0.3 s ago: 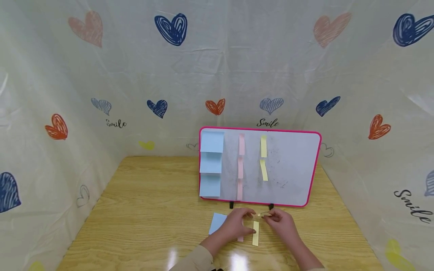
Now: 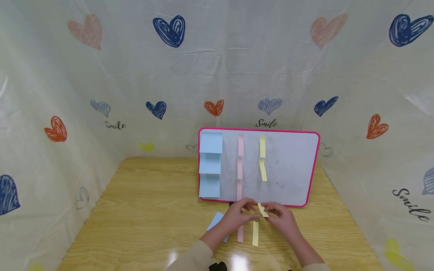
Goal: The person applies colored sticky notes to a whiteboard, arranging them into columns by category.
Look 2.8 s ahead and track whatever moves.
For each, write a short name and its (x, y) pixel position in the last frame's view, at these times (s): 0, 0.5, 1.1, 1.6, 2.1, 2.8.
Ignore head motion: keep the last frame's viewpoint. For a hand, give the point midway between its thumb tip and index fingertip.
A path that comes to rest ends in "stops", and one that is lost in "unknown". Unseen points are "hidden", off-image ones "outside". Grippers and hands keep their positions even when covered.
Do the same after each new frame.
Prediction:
narrow yellow sticky note: (262, 210) (260, 199) (261, 195) stops
left hand: (258, 212) (262, 204) (262, 200) (262, 197) stops
right hand: (262, 216) (259, 210) (260, 205) (261, 205) (259, 204) (258, 203)

